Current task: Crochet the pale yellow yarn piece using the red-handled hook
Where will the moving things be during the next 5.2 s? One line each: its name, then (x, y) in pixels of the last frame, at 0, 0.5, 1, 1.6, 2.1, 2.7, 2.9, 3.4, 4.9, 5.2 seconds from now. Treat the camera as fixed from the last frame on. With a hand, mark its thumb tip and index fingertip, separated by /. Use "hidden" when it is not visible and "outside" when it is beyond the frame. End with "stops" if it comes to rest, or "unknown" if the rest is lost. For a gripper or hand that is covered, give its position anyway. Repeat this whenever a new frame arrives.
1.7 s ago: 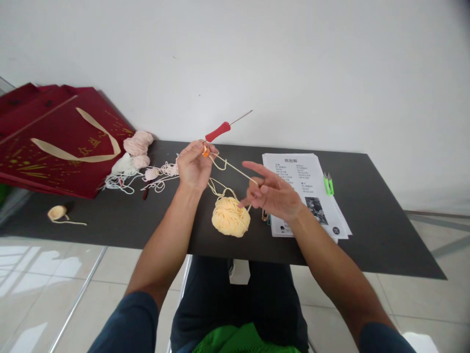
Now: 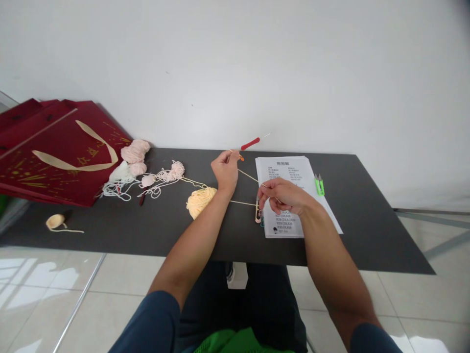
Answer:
red-handled crochet hook: (250, 144) (242, 144) (262, 156) (264, 164) (272, 168) (268, 169) (267, 169) (268, 169) (266, 168) (263, 167)
yellow crochet piece with orange stitch marker: (239, 156) (229, 156) (247, 168) (246, 169) (254, 175) (251, 180) (250, 180) (253, 178) (247, 174) (245, 172)
left hand: (236, 151)/(238, 155) (228, 154)/(228, 157) (245, 165)/(247, 164) (249, 172)/(251, 174) (232, 172)/(236, 173) (252, 186)/(254, 166) (251, 183)/(254, 166) (233, 170)/(232, 153) (248, 172)/(245, 158) (245, 170)/(242, 160)
right hand: (257, 192)/(262, 197) (255, 195)/(257, 196) (246, 158)/(244, 162) (249, 169)/(250, 167) (254, 168)/(256, 168) (250, 174)/(253, 174) (250, 174)/(252, 174) (251, 173)/(254, 174) (260, 163)/(255, 161) (259, 164)/(258, 165)

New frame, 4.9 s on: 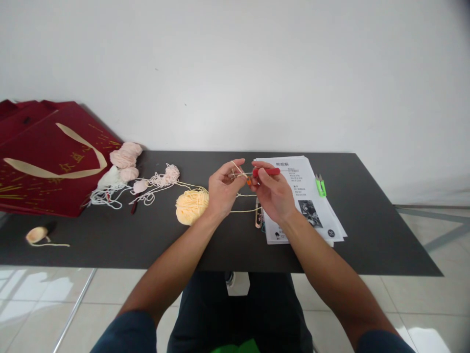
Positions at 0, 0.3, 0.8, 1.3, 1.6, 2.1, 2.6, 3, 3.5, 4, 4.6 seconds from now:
red-handled crochet hook: (267, 172) (264, 171) (266, 172) (277, 172) (276, 175) (266, 198) (259, 195) (265, 178) (268, 183) (278, 173) (266, 173)
yellow crochet piece with orange stitch marker: (247, 178) (244, 176) (245, 176) (242, 178) (241, 178) (237, 174) (240, 171) (240, 173) (240, 178) (240, 182) (242, 177)
left hand: (248, 176)/(244, 161) (245, 174)/(241, 163) (245, 177)/(242, 162) (243, 175)/(240, 163) (241, 175)/(239, 164) (236, 171)/(232, 163) (239, 170)/(233, 159) (239, 173)/(236, 158) (240, 174)/(237, 161) (242, 179)/(243, 167) (244, 175)/(242, 169)
right hand: (261, 167)/(256, 164) (260, 168)/(258, 168) (257, 171)/(258, 170) (262, 172)/(269, 170) (259, 176)/(265, 174) (249, 189)/(248, 186) (244, 190)/(243, 182) (251, 178)/(253, 173) (254, 180)/(256, 179) (262, 172)/(266, 173) (258, 170)/(258, 170)

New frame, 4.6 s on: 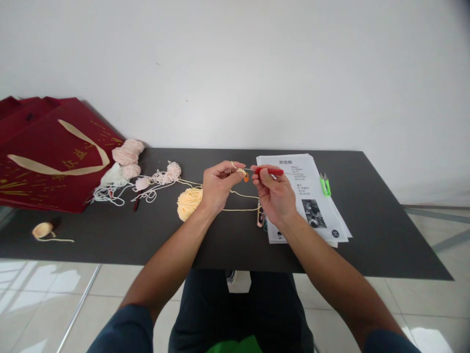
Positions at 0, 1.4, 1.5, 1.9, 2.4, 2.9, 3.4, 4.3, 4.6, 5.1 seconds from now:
red-handled crochet hook: (269, 171) (262, 187) (264, 180) (272, 173) (278, 176) (277, 172) (266, 171) (275, 174) (277, 177) (277, 181)
yellow crochet piece with orange stitch marker: (244, 175) (243, 174) (241, 175) (243, 178) (238, 180) (231, 187) (241, 176) stops
left hand: (246, 173)/(244, 167) (242, 167)/(237, 155) (242, 168)/(238, 155) (245, 174)/(242, 157) (241, 175)/(241, 158) (237, 180)/(244, 171) (247, 175)/(246, 166) (242, 174)/(241, 162) stops
right hand: (261, 168)/(260, 168) (248, 182)/(248, 174) (251, 178)/(251, 171) (260, 171)/(262, 170) (262, 173)/(266, 173) (266, 172)/(268, 172) (261, 169)/(260, 169) (261, 174)/(266, 173) (261, 177)/(266, 175) (259, 179)/(265, 178)

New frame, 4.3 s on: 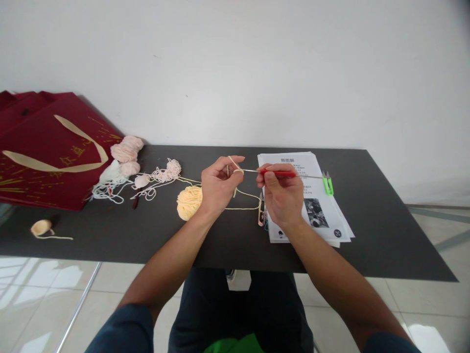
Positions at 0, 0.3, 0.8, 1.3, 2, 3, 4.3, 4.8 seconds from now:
red-handled crochet hook: (278, 173) (280, 176) (281, 179) (279, 184) (278, 182) (279, 173) (270, 197) (269, 188)
left hand: (243, 172)/(243, 159) (243, 172)/(243, 160) (241, 172)/(242, 160) (240, 171)/(239, 160) (240, 170)/(237, 158) (244, 172)/(240, 156) (238, 171)/(235, 157) (237, 169)/(233, 156)
right hand: (264, 172)/(269, 171) (264, 175)/(269, 173) (262, 177)/(267, 176) (261, 181)/(264, 179) (260, 179)/(264, 178) (265, 173)/(270, 171) (255, 190)/(251, 188) (253, 184)/(254, 180)

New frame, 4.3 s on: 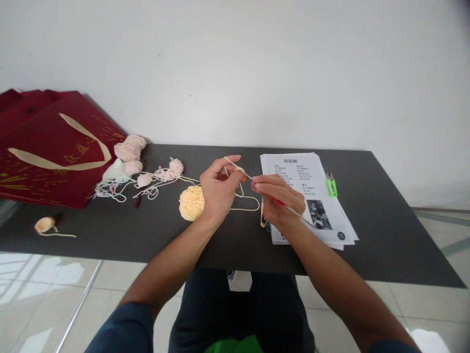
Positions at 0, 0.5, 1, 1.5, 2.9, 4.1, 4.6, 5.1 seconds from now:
red-handled crochet hook: (274, 198) (273, 189) (265, 193) (281, 178) (278, 170) (270, 178) (269, 179) (280, 172)
left hand: (241, 171)/(238, 157) (240, 169)/(236, 157) (244, 167)/(239, 153) (251, 174)/(247, 155) (252, 175)/(250, 168) (250, 169)/(243, 154) (247, 167)/(244, 154) (252, 174)/(248, 155)
right hand: (258, 190)/(254, 188) (256, 185)/(257, 181) (251, 189)/(251, 181) (263, 178)/(267, 176) (268, 168)/(268, 169) (257, 176)/(258, 170) (255, 178)/(257, 171) (266, 171)/(271, 169)

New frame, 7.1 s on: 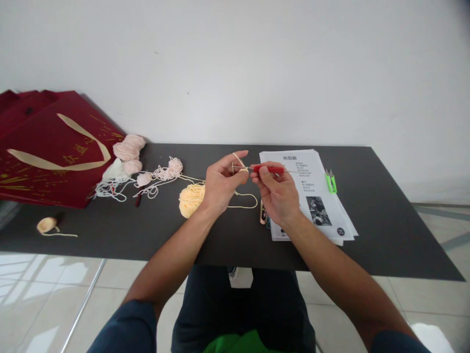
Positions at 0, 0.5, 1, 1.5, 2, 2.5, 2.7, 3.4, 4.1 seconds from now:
red-handled crochet hook: (268, 169) (281, 170) (284, 173) (278, 184) (271, 194) (265, 189) (269, 178) (278, 179) (287, 169)
left hand: (252, 172)/(249, 152) (249, 171)/(245, 151) (248, 171)/(241, 148) (245, 168)/(237, 150) (242, 165)/(232, 151) (242, 164)/(237, 150) (243, 166)/(240, 148) (242, 171)/(242, 154) (248, 174)/(247, 161)
right hand: (261, 166)/(262, 166) (266, 170)/(275, 168) (268, 171)/(274, 170) (261, 180)/(264, 178) (255, 186)/(253, 181) (251, 185)/(251, 178) (256, 178)/(259, 171) (262, 177)/(264, 176) (271, 168)/(278, 169)

